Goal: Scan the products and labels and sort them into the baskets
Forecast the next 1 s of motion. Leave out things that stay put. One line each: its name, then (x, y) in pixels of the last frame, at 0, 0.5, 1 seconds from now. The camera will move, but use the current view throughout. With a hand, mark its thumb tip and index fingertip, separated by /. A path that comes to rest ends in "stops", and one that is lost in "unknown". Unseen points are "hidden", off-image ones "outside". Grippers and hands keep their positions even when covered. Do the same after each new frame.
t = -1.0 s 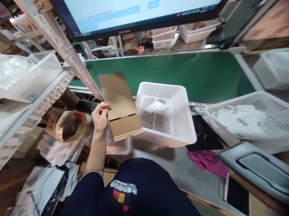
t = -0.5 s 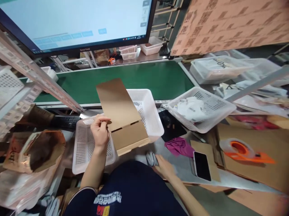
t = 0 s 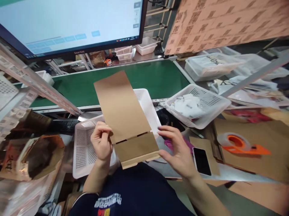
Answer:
flat brown cardboard mailer: (125, 119) (123, 115) (127, 106)
left hand: (109, 126)/(110, 132) (125, 136)/(123, 129) (132, 140)/(131, 133)
right hand: (156, 150)/(156, 138) (143, 149)/(141, 147) (149, 151)/(148, 153)

